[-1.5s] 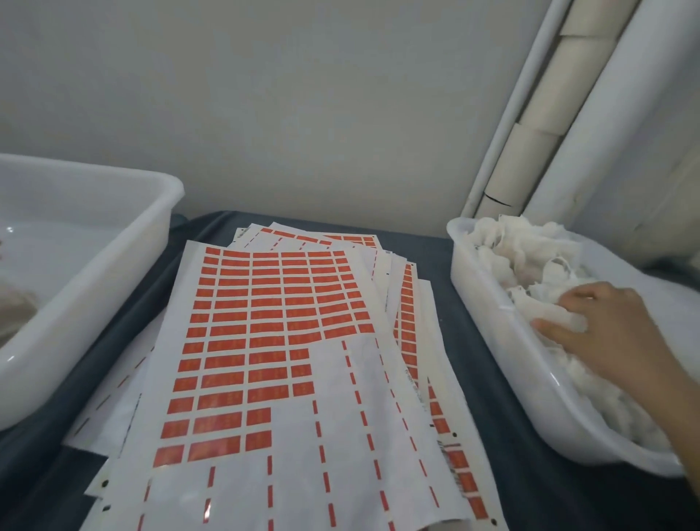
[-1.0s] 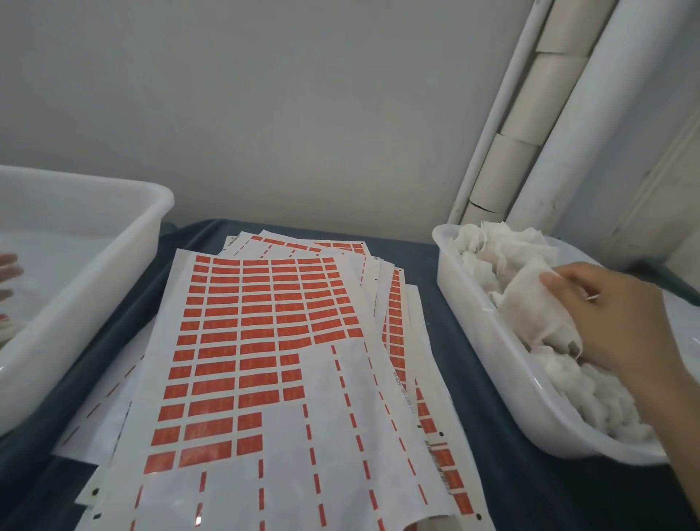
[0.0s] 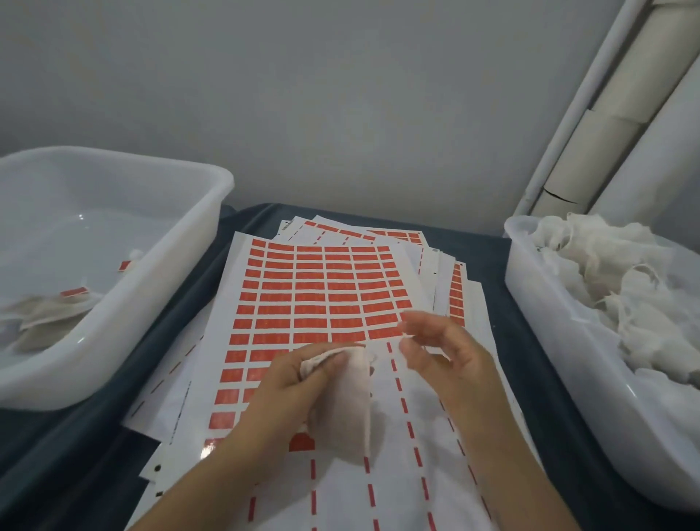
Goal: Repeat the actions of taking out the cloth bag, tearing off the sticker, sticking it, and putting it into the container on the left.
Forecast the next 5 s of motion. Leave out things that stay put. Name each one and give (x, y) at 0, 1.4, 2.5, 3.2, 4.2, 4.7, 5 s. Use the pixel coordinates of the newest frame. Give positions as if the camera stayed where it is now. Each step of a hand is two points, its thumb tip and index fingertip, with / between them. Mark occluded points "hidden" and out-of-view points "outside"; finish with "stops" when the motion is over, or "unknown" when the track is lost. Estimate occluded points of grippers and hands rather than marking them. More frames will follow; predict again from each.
small white drawstring cloth bag: (342, 400) (321, 355) (389, 428) (379, 425) (370, 404) (385, 406) (380, 411)
left hand: (341, 354)/(353, 345) (315, 334)/(329, 361) (383, 406)/(391, 400) (362, 371)/(357, 353) (369, 382)/(370, 368) (343, 360)/(339, 368) (321, 321)/(320, 336)
right hand: (404, 340)/(397, 321) (375, 400)/(365, 404) (381, 380)/(372, 375) (372, 383)/(347, 376) (376, 379)/(354, 375) (379, 377)/(360, 356) (370, 377)/(355, 348)

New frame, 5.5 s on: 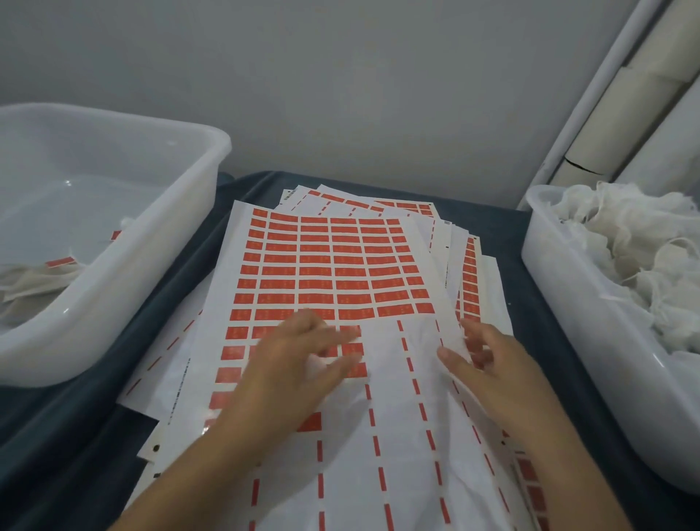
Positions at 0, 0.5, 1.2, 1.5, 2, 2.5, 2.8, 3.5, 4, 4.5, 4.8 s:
white sheet of red stickers: (336, 333) (338, 331) (352, 329) (351, 325) (353, 328) (355, 329) (351, 322) (339, 332) stops
red two-panel sticker: (350, 370) (350, 370) (350, 370) (350, 370) (350, 377) (350, 379) (345, 371) (395, 387) (472, 288) (406, 283) (447, 270)
left hand: (366, 353)/(374, 331) (385, 394)/(368, 341) (380, 389)/(375, 353) (377, 385)/(375, 368) (378, 379)/(381, 358) (381, 386)/(378, 376) (374, 360)/(367, 356) (403, 403)/(388, 375) (414, 404)/(395, 365) (416, 410)/(397, 383) (388, 371)/(397, 362)
right hand: (431, 345)/(453, 315) (443, 370)/(434, 328) (392, 369)/(402, 351) (394, 365)/(400, 342) (400, 366)/(406, 336) (400, 365)/(405, 339) (398, 362)/(406, 329) (421, 362)/(396, 387) (481, 313)/(479, 290) (400, 381)/(404, 306) (420, 353)/(441, 288)

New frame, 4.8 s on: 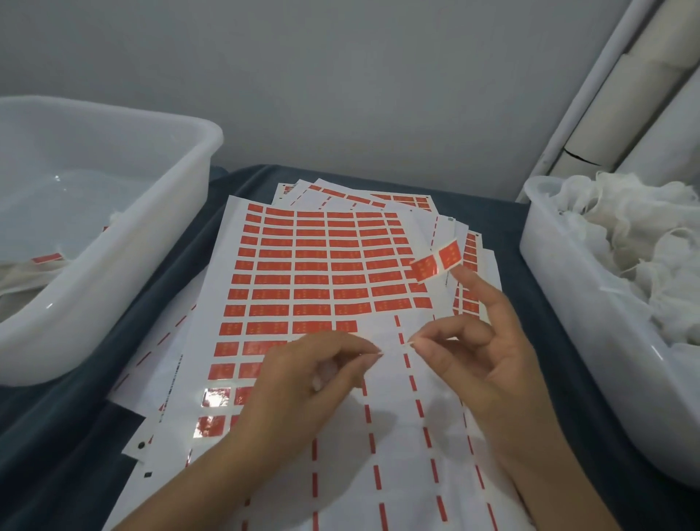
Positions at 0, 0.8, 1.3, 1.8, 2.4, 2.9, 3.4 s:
small white drawstring cloth bag: (324, 376) (321, 372) (324, 375) hidden hidden (323, 428) (328, 429)
red two-panel sticker: (437, 262) (391, 362) (389, 362) (385, 339) (387, 356) (376, 344) (380, 347)
left hand: (381, 366)/(390, 358) (374, 360)/(380, 370) (399, 385)/(376, 353) (369, 381)/(379, 350) (375, 386)/(386, 358) (365, 346)/(374, 332) (371, 353)/(383, 339)
right hand: (413, 348)/(435, 281) (396, 360)/(393, 354) (395, 362)/(394, 351) (390, 367)/(390, 341) (381, 359)/(406, 314) (386, 357)/(383, 330) (394, 355)/(387, 339)

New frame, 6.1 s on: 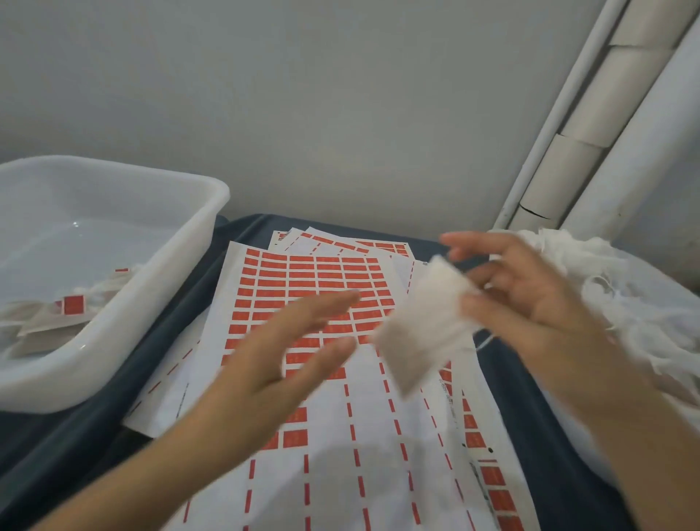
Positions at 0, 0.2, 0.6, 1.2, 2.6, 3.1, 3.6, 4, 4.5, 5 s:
small white drawstring cloth bag: hidden (362, 362) (346, 379) (335, 371) (383, 399) (371, 398) (388, 408) (387, 378) (379, 384) (374, 393)

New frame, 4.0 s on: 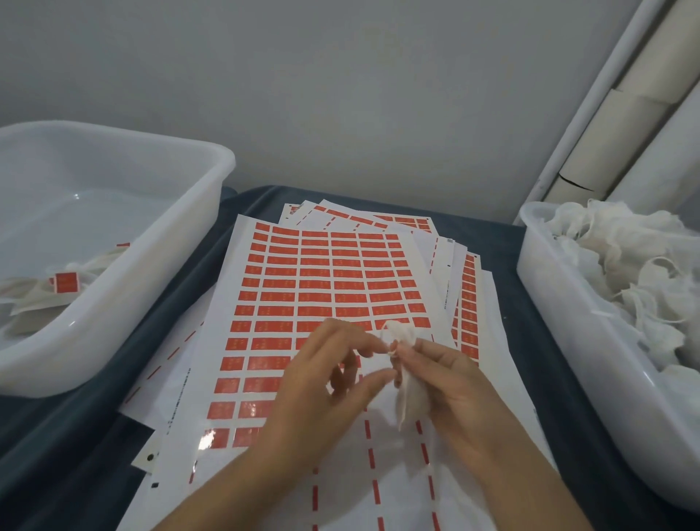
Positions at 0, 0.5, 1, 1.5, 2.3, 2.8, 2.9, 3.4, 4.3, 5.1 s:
small white drawstring cloth bag: (409, 376) (399, 381) (393, 393) (259, 368) (317, 346) hidden hidden hidden hidden hidden
red two-panel sticker: (412, 322) (412, 322) (412, 322) (412, 322) (410, 317) (400, 318) (399, 313) (382, 304) (437, 315) (413, 283)
left hand: (396, 372)/(395, 356) (386, 365)/(383, 371) (318, 292)/(330, 306) (368, 353)/(377, 321) (420, 324)/(417, 296) (412, 322)/(412, 306) (407, 315)/(409, 304) (380, 301)/(375, 292) (389, 353)/(385, 341) (390, 361)/(383, 358)
right hand: (400, 349)/(382, 335) (394, 350)/(375, 335) (382, 352)/(379, 313) (432, 342)/(453, 316) (425, 327)/(421, 319) (417, 337)/(415, 325) (417, 336)/(415, 320) (428, 309)/(452, 282) (434, 314)/(445, 299) (384, 352)/(389, 340)

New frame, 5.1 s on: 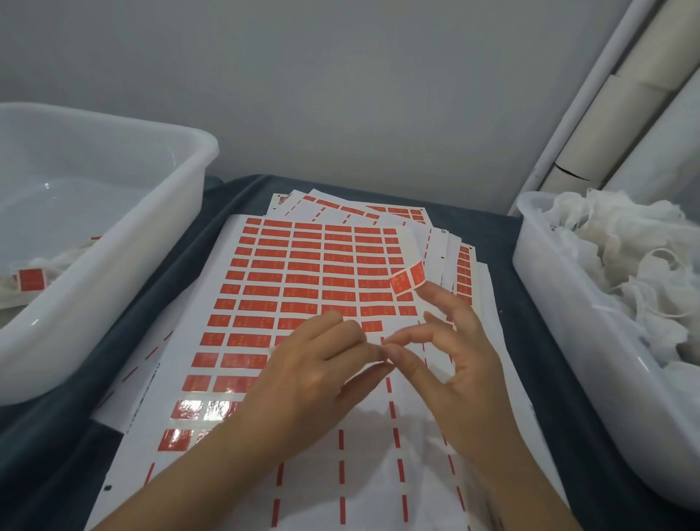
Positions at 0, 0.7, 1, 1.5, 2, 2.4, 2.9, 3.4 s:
small white drawstring cloth bag: hidden hidden hidden (337, 356) (322, 381) (325, 387) (317, 394) (308, 402)
red two-panel sticker: (408, 279) (415, 329) (390, 345) (386, 350) (376, 328) (387, 334) (388, 346) (370, 319)
left hand: (384, 361)/(376, 357) (377, 336)/(380, 338) (380, 343)/(384, 347) (380, 347)/(382, 351) (370, 327)/(371, 339) (382, 338)/(386, 350) (379, 354)/(386, 327) (364, 322)/(375, 314)
right hand: (378, 353)/(382, 340) (409, 336)/(441, 281) (389, 352)/(409, 302) (386, 355)/(405, 298) (396, 345)/(388, 325) (403, 340)/(395, 327) (396, 348)/(394, 342) (397, 344)/(394, 322)

